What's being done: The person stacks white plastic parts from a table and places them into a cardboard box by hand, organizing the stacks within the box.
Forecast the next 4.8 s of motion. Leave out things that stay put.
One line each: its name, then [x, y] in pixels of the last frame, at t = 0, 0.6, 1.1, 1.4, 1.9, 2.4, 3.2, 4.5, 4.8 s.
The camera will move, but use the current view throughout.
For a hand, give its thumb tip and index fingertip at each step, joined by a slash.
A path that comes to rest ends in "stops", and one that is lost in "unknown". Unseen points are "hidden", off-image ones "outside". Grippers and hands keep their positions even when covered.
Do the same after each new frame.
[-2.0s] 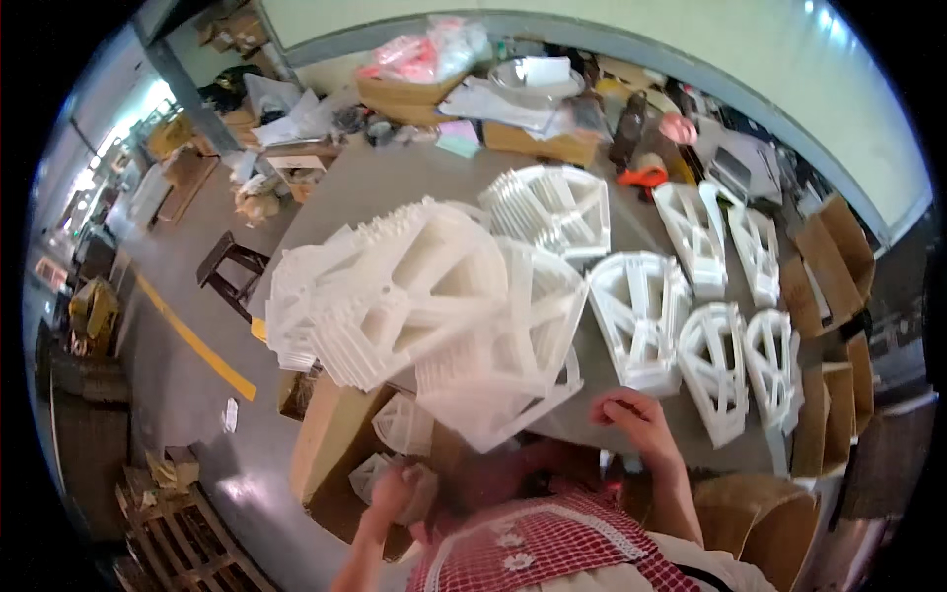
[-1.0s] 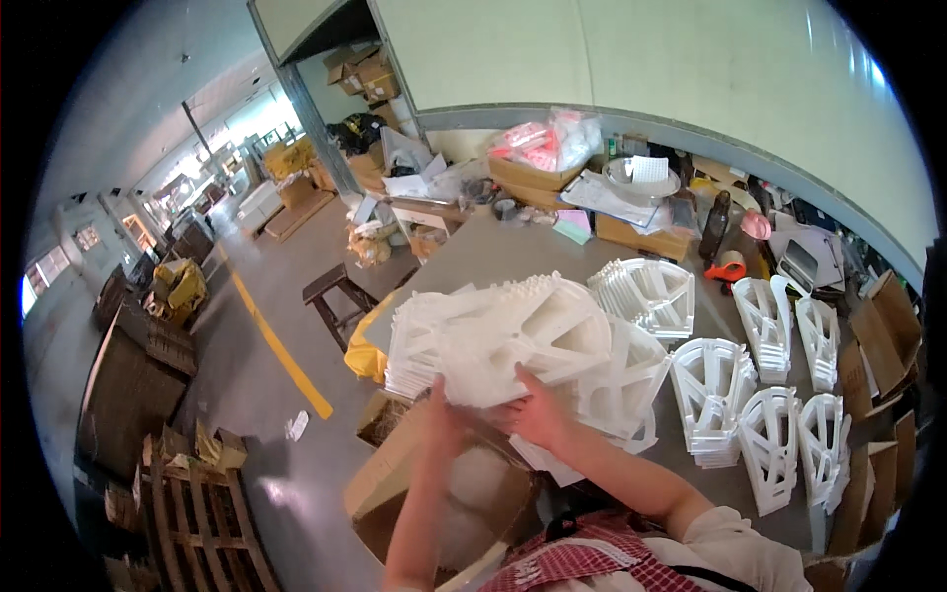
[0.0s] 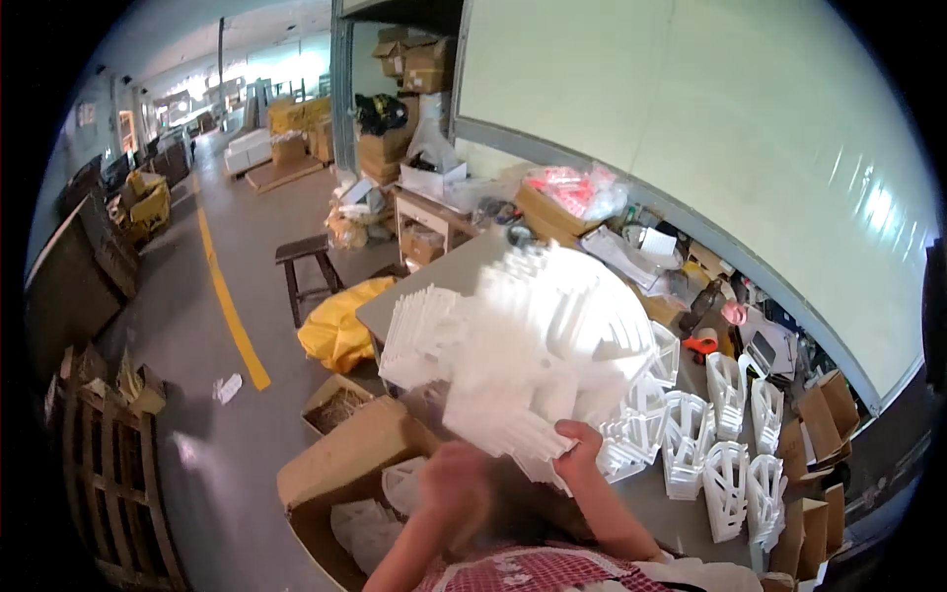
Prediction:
stack of white fan-shaped plastic parts: [547, 355] [377, 479] [425, 499] [445, 513] [458, 512] [453, 518] stops
stack of white fan-shaped plastic parts: [404, 482] [404, 482] [404, 482] [404, 482] [404, 482] [404, 482] [418, 488] stops
left hand: [471, 465]/[473, 453] [402, 576]/[408, 577] outside [484, 590]/[484, 590] [483, 586]/[483, 586] [481, 582]/[484, 582] [410, 512]/[408, 516] [409, 509]/[412, 510] [410, 507]/[414, 509]
right hand: [555, 432]/[552, 421] [427, 500]/[422, 502] [433, 482]/[427, 483] [447, 493]/[442, 495] [461, 491]/[462, 493] [463, 494]/[456, 496] [451, 507]/[443, 500] [463, 500]/[450, 499] [459, 499]/[448, 498]

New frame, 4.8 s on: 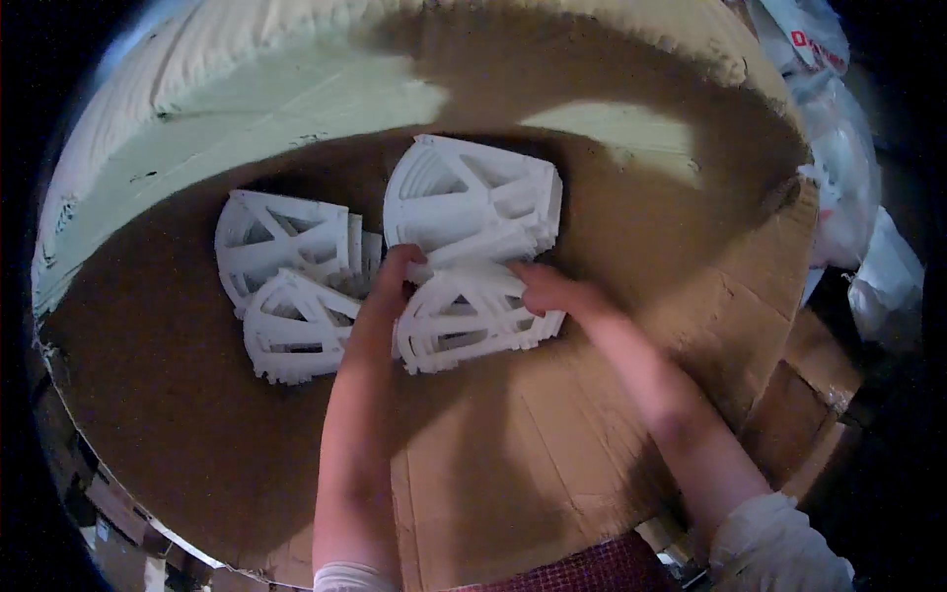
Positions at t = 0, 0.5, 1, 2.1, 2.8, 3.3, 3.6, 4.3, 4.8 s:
stack of white fan-shaped plastic parts: [473, 315] [483, 327] [465, 331] [472, 322] [464, 329] [472, 333] [468, 333] [474, 323] [458, 335]
stack of white fan-shaped plastic parts: [471, 203] [458, 206] [458, 206] [465, 210] [454, 214] [456, 214] [453, 204] [462, 231] [462, 231]
left hand: [412, 257]/[417, 258] [428, 290]/[399, 278] [425, 301]/[412, 285] [420, 259]/[416, 267] [411, 266]/[419, 267] [400, 261]/[405, 266] [399, 258]/[398, 269] [429, 371]/[412, 358] [427, 421]/[397, 386]
right hand: [524, 307]/[499, 276] [516, 285]/[507, 274] [515, 313]/[496, 282] [508, 312]/[492, 281] [505, 315]/[488, 280] [500, 315]/[487, 285] [489, 302]/[486, 280] [519, 306]/[514, 274] [504, 323]/[503, 274]

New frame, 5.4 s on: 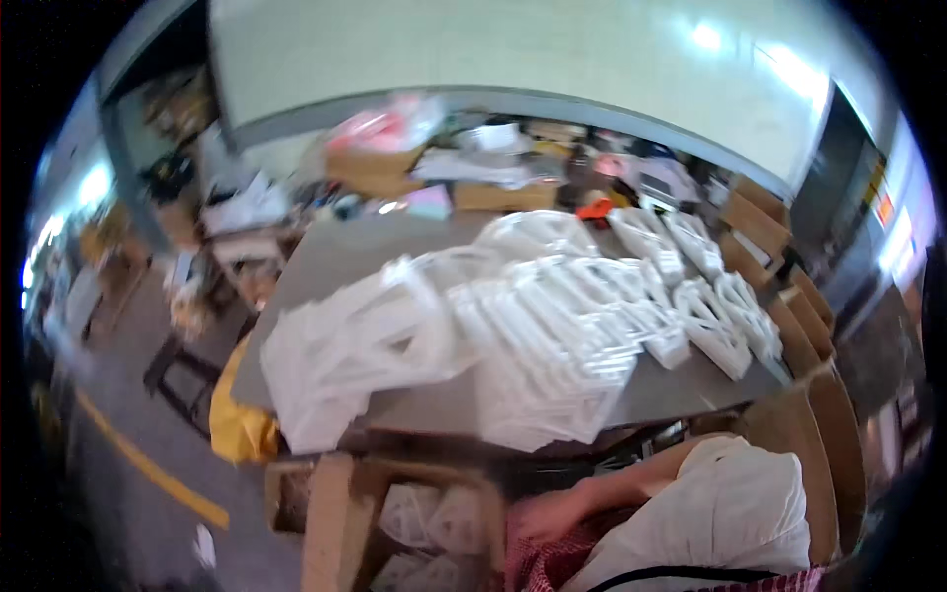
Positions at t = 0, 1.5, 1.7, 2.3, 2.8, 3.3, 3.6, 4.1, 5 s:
stack of white fan-shaped plastic parts: [545, 329] [543, 327] [544, 328] [530, 343] [538, 337] [551, 329] [532, 374] [480, 508] [435, 543]
left hand: [482, 566]/[485, 559] [478, 379]/[479, 375] [476, 382]/[479, 380] [489, 378]/[483, 378] [521, 364]/[505, 362] [538, 389]/[505, 382] [540, 447]/[501, 440] [523, 580]/[473, 568] outside
right hand: [533, 548]/[522, 544] [617, 316]/[617, 314] [615, 318]/[613, 310] [604, 331]/[602, 312] [617, 317]/[601, 312] [643, 287]/[624, 276] [621, 298]/[591, 300] [535, 420]/[498, 406] [467, 490]/[427, 483]

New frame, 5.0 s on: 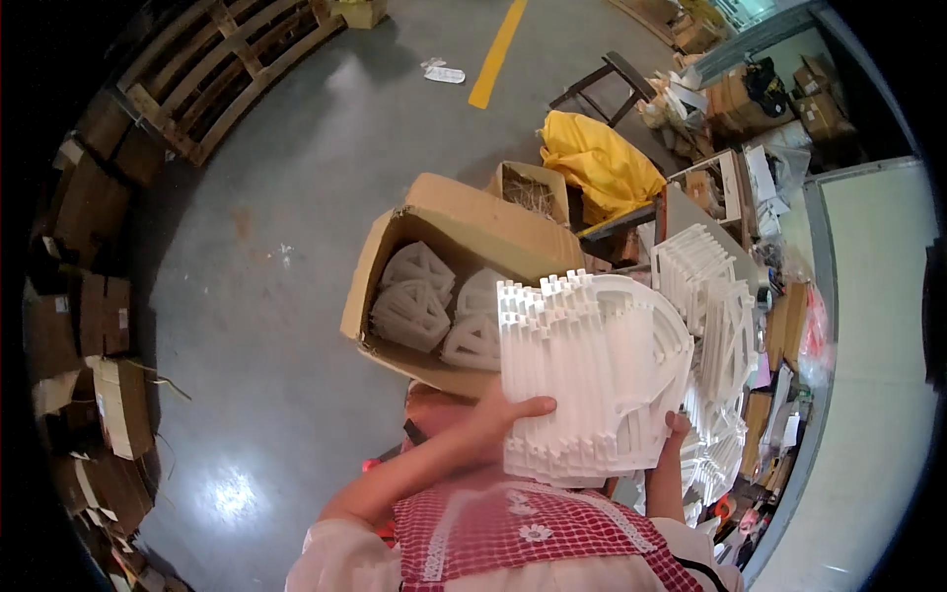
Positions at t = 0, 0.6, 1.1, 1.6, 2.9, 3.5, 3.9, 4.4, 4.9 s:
stack of white fan-shaped plastic parts: [589, 373] [542, 353] [481, 353] [448, 334] [401, 332] [394, 346] [397, 340] [397, 340] [398, 314]
left hand: [552, 404]/[552, 371] [515, 372]/[503, 357] [464, 345]/[441, 337] [441, 303]/[422, 273] [411, 304]/[425, 279] [400, 327]/[419, 296] [394, 323]/[410, 291] [395, 326]/[407, 293] [434, 364]/[438, 349]
right hand: [666, 420]/[646, 379] [607, 389]/[582, 364] [510, 375]/[497, 358] [451, 349]/[450, 335] [396, 339]/[401, 333] [375, 347]/[373, 345] [403, 352]/[394, 347] [396, 353]/[393, 357] [518, 375]/[524, 366]

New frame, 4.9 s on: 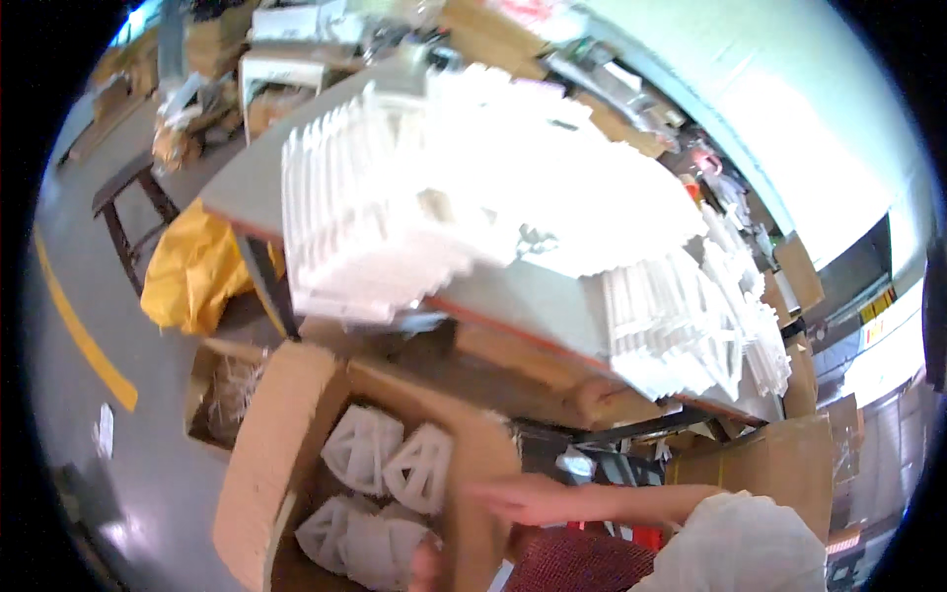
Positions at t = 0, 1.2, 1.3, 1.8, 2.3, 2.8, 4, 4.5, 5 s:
stack of white fan-shaped plastic parts: [422, 178] [504, 166] [507, 167] [563, 184] [602, 286] [564, 296] [341, 536] [349, 516] [363, 541]
single white fan-shaped plastic part: hidden hidden hidden hidden [540, 121] [531, 103] hidden hidden hidden
left hand: [450, 546]/[429, 534] [462, 103]/[403, 111] [461, 111]/[401, 105] [511, 196]/[448, 59] [517, 207]/[492, 131] [455, 111]/[446, 120] outside outside/[365, 587] outside
right hand: [491, 512]/[476, 496] [599, 220]/[549, 200] [600, 221]/[554, 200] [641, 277]/[597, 235] [686, 347]/[632, 313] [678, 359]/[616, 321] [443, 557]/[414, 501] [414, 579]/[402, 532] [408, 550]/[392, 503]

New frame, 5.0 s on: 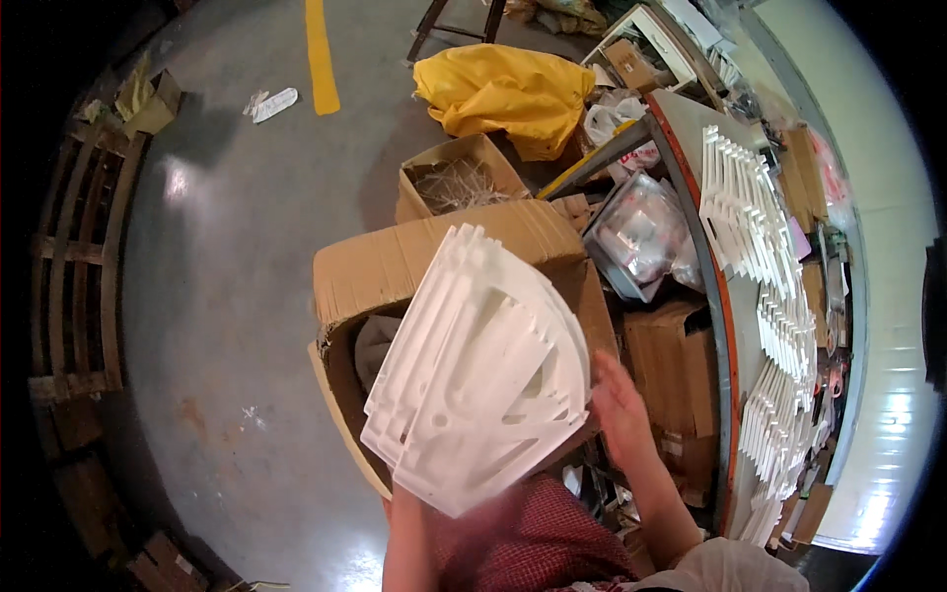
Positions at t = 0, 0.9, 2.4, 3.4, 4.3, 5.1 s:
stack of white fan-shaped plastic parts: [473, 370] [492, 444] [496, 455] [488, 449] [492, 467] [472, 451]
left hand: [417, 427]/[428, 405] [447, 473]/[442, 446] [429, 474]/[428, 445] [426, 467]/[429, 445] [419, 466]/[425, 437] [420, 468]/[423, 440]
right hand: [593, 393]/[597, 358] [567, 416]/[570, 396] [568, 417]/[563, 384] [545, 418]/[546, 387] [554, 420]/[546, 401] [527, 423]/[526, 404]

